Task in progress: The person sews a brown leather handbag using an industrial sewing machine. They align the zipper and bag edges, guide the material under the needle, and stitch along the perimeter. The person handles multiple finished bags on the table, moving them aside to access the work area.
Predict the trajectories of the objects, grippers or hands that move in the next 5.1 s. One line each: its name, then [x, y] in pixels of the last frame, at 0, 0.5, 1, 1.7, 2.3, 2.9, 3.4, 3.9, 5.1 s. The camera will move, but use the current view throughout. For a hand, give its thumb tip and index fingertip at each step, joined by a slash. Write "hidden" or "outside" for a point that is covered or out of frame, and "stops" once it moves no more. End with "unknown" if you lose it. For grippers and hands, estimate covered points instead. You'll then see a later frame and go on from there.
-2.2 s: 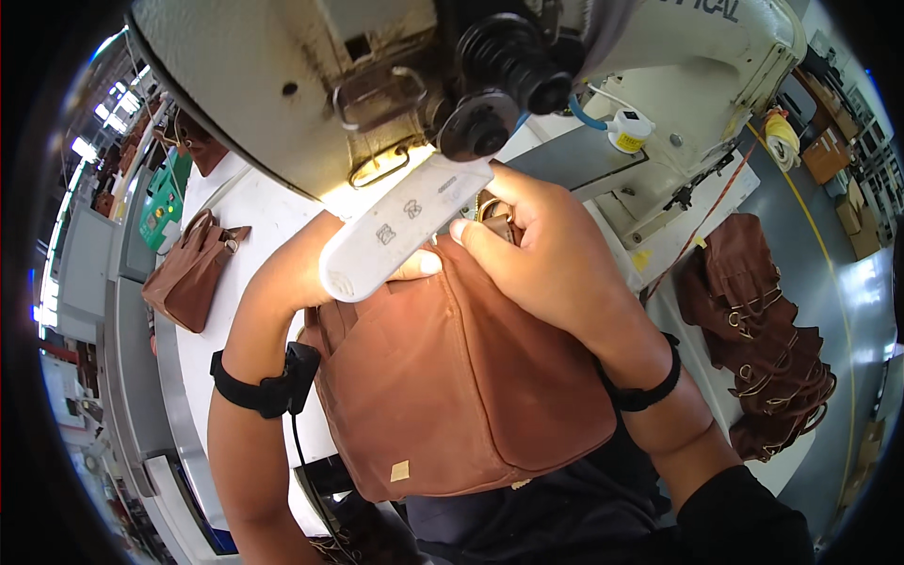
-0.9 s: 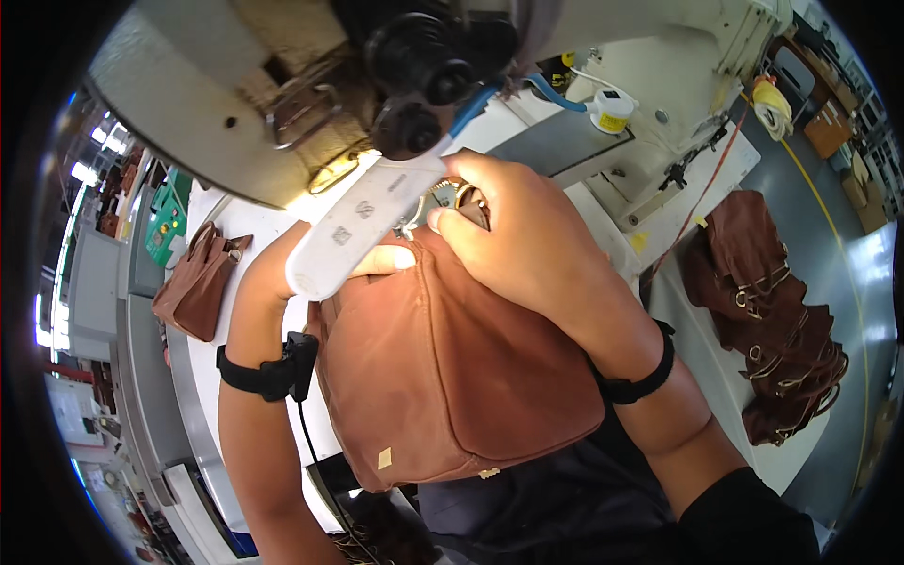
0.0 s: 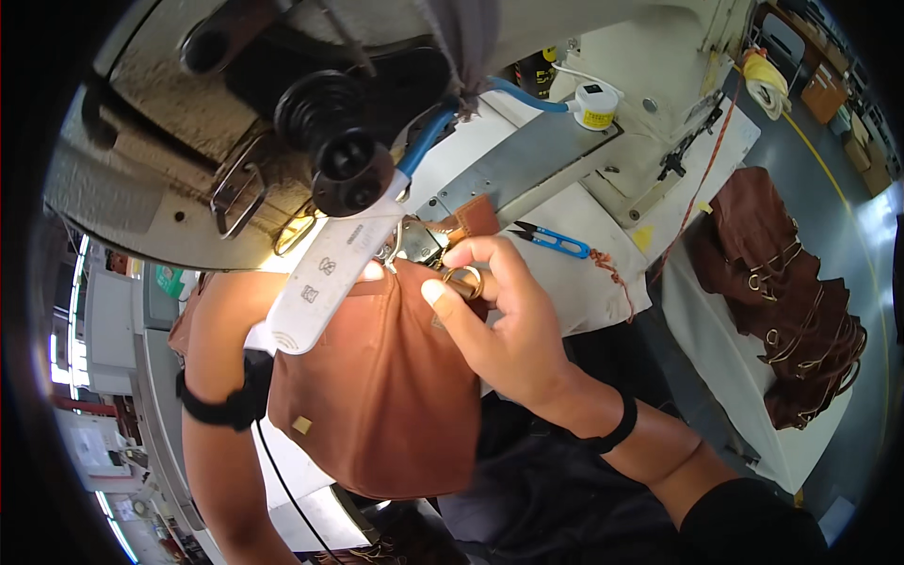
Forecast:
brown leather handbag: [384, 370] [365, 330] [356, 304] [339, 327] [332, 332] [340, 328] [333, 330] [338, 339] [336, 322]
left hand: [351, 289]/[327, 260] [318, 386]/[326, 351] [373, 342]/[363, 295] [427, 341]/[383, 288] [446, 331]/[409, 284] [434, 333]/[435, 313] [429, 355]/[391, 307] [442, 360]/[393, 294] [441, 335]/[381, 281]
right hand: [436, 292]/[457, 264] [415, 309]/[422, 330] [407, 339]/[419, 306] [418, 300]/[468, 331] [434, 285]/[428, 296] [454, 310]/[425, 307] [431, 344]/[407, 298] [446, 336]/[408, 294] [434, 305]/[414, 297]

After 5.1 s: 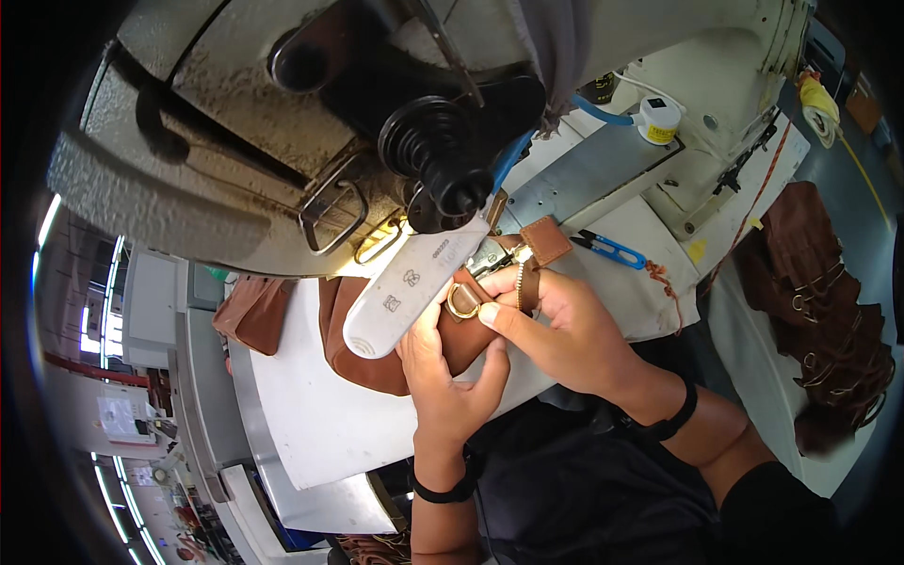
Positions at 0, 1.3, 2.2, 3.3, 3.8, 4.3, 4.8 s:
brown leather handbag: [395, 322] [410, 317] [422, 295] [416, 308] [401, 299] [388, 281] [383, 277]
left hand: [498, 339]/[443, 284] [464, 310]/[452, 305] [433, 265]/[430, 260] [471, 337]/[464, 296] [464, 329]/[456, 284] [460, 319]/[463, 281] [459, 314]/[467, 280]
right hand: [495, 311]/[475, 301] [505, 329]/[500, 329] [493, 297]/[509, 300] [503, 293]/[486, 305] [495, 268]/[502, 295] [534, 245]/[514, 229] [514, 232]/[521, 258]

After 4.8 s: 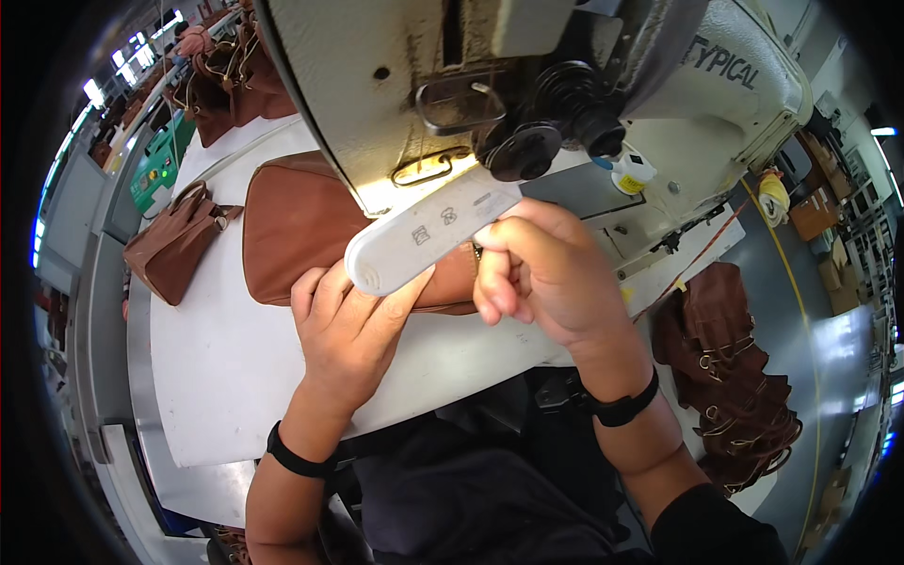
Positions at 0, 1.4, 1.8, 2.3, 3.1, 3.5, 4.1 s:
brown leather handbag: [339, 237] [353, 247] [355, 250] [358, 252] [352, 243] [354, 237] [412, 247]
left hand: [398, 300]/[420, 265] [390, 299]/[415, 267] [396, 296]/[414, 264] [393, 293]/[415, 262] [376, 291]/[393, 263] [373, 289]/[393, 255] [375, 266]/[371, 230]
right hand: [489, 227]/[489, 252] [453, 253]/[481, 286] [453, 243]/[481, 282] [450, 238]/[484, 281] [451, 235]/[471, 264] [457, 258]/[473, 271] [427, 307]/[429, 307]

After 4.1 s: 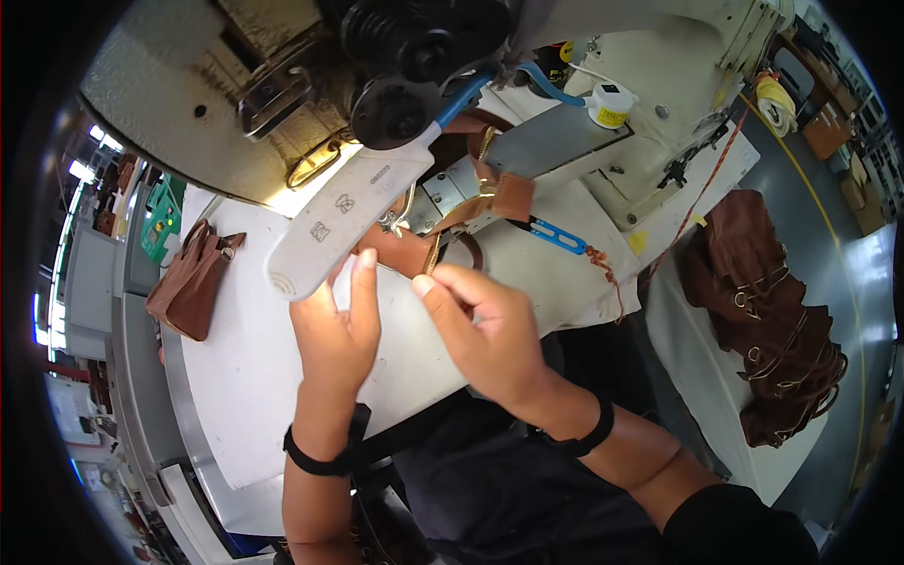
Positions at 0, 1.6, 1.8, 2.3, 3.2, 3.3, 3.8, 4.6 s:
brown leather handbag: [395, 233] [408, 241] [410, 230] [410, 236] [405, 213] [332, 170] [336, 151] [416, 216]
left hand: [364, 259]/[353, 225] [403, 277]/[389, 241] [411, 280]/[397, 246] [402, 285]/[394, 256] [395, 278]/[386, 238] [392, 292]/[375, 237] [359, 227]/[374, 196] [375, 241]/[377, 196]
right hand: [420, 290]/[426, 289] [454, 230]/[465, 212] [432, 271]/[433, 273] [428, 258]/[425, 280] [484, 273]/[482, 292] [778, 142]/[724, 124] unknown

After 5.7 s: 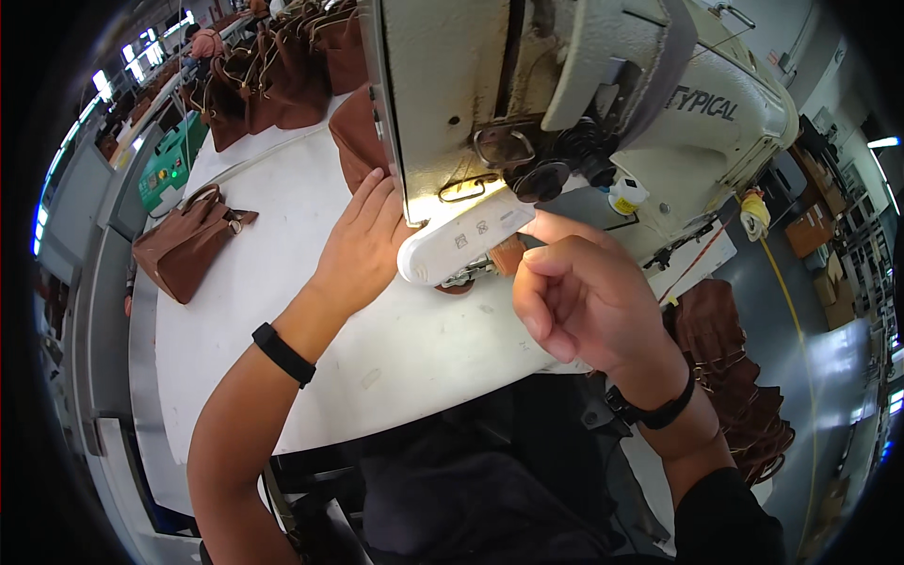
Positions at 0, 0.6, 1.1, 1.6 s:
brown leather handbag: [374, 155] [275, 255] [275, 281] [274, 274]
sewing machine handwheel: [791, 120] [791, 120] [763, 110] [763, 113]
left hand: [410, 239]/[420, 201] [321, 295]/[316, 278] [334, 339]/[344, 293] [339, 338]/[349, 291]
right hand: [533, 239]/[485, 236] [556, 303]/[546, 277] [757, 68]/[755, 78] [781, 124]/[764, 118]

